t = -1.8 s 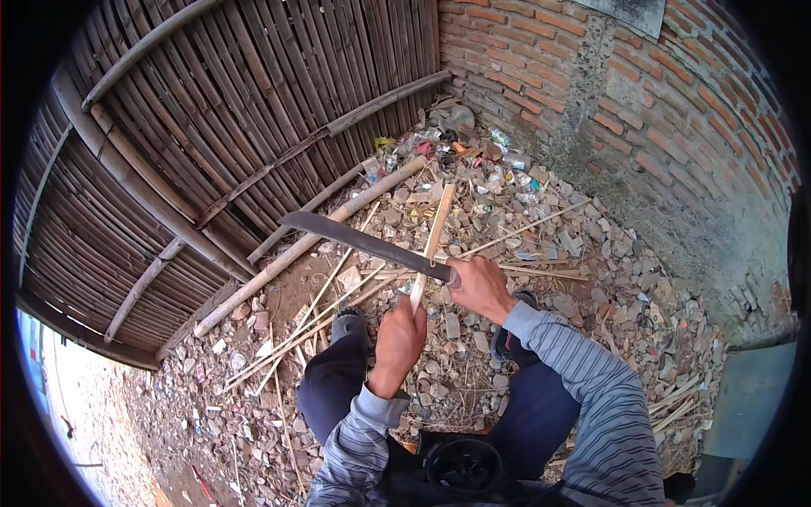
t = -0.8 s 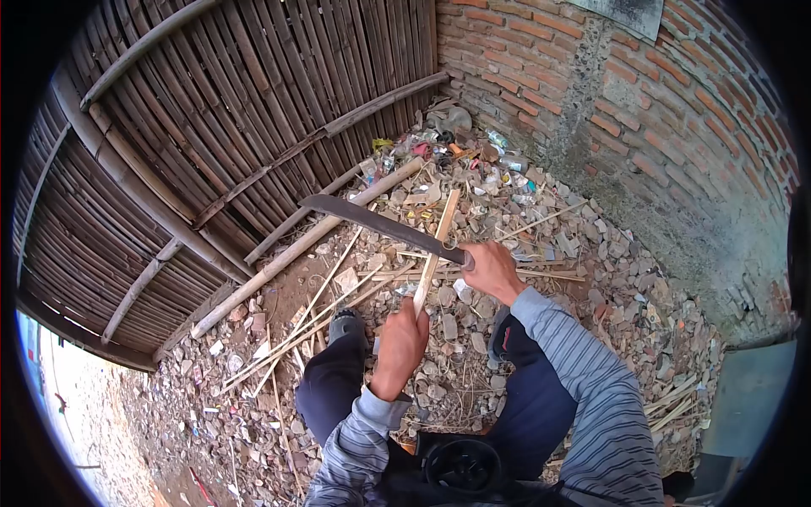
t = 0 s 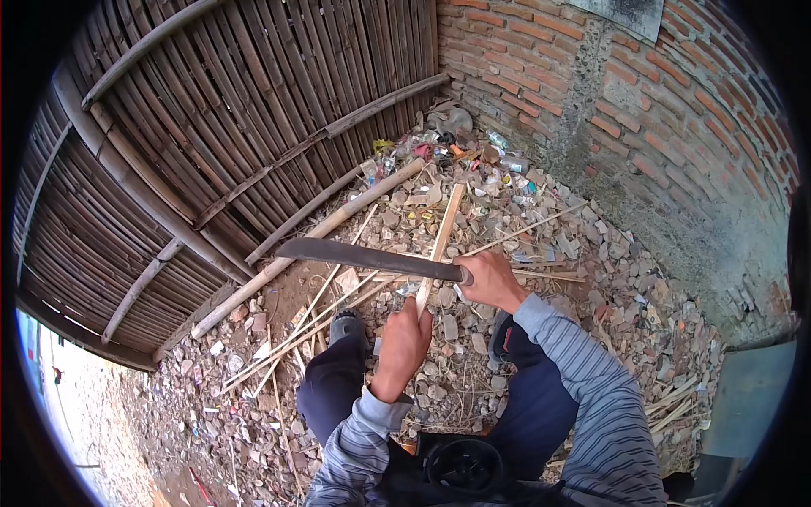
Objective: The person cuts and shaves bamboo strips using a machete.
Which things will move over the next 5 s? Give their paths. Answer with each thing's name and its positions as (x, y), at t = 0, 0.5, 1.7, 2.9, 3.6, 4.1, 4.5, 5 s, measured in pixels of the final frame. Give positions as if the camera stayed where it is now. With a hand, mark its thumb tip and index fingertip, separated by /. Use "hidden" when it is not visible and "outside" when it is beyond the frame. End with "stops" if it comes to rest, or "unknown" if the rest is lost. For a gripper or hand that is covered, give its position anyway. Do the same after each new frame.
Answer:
dark-bladed machete: (376, 259) (403, 215) (429, 200) (484, 176) (381, 236) (400, 207) (395, 207) (374, 239)
right hand: (463, 279)/(457, 272) (479, 256)/(469, 241) (489, 251)/(489, 248) (503, 244)/(508, 250) (448, 276)/(457, 278) (435, 277)/(440, 276) (438, 276)/(441, 275) (430, 286)/(431, 288)

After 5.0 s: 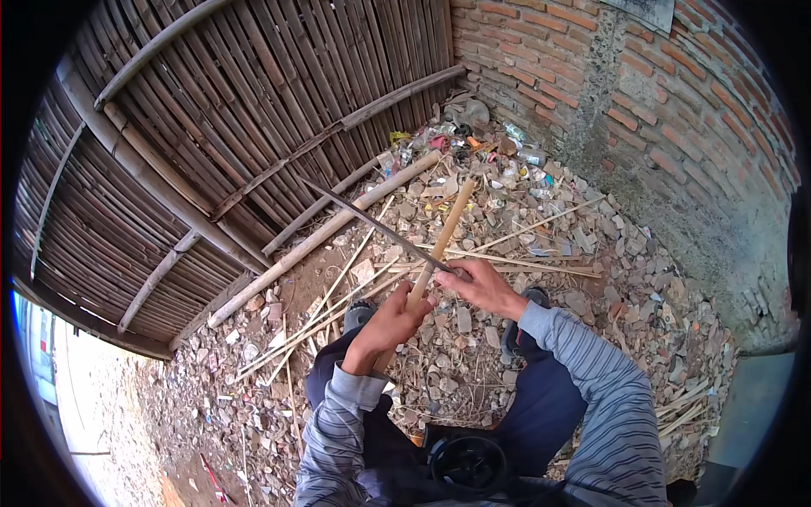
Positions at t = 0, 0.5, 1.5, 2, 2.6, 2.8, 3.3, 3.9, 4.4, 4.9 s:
dark-bladed machete: (383, 229) (455, 185) (385, 243) (416, 205) (383, 271) (380, 269) (388, 252) (393, 255) (404, 246) (409, 248)
flat pale bamboo strip: (438, 248) (458, 242) (442, 244) (439, 252) (445, 244) (443, 243) (444, 243) (448, 246) stops
left hand: (433, 298)/(425, 300) (432, 312)/(421, 305) (441, 306)/(425, 312) (441, 313)/(424, 320) (429, 303)/(425, 316) (428, 305)/(419, 318) (430, 307)/(422, 317) (434, 310)/(426, 319) stops
right hand: (438, 278)/(440, 280) (458, 261)/(460, 266) (451, 286)/(459, 273) (472, 260)/(475, 251) (461, 297)/(461, 286) (460, 291)/(464, 285) (468, 278)/(470, 273) (479, 271)/(479, 265) (480, 267)/(484, 262) (487, 263)/(487, 259)

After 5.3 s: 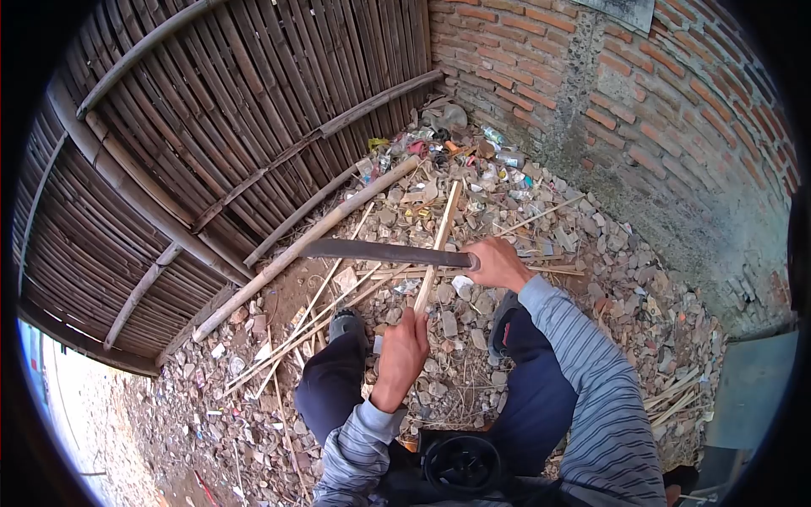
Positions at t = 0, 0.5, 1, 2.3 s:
dark-bladed machete: (393, 252) (398, 232) (411, 211) (435, 187)
right hand: (471, 267)/(469, 263) (473, 260)/(472, 256) (481, 251)/(480, 246) (494, 241)/(495, 237)

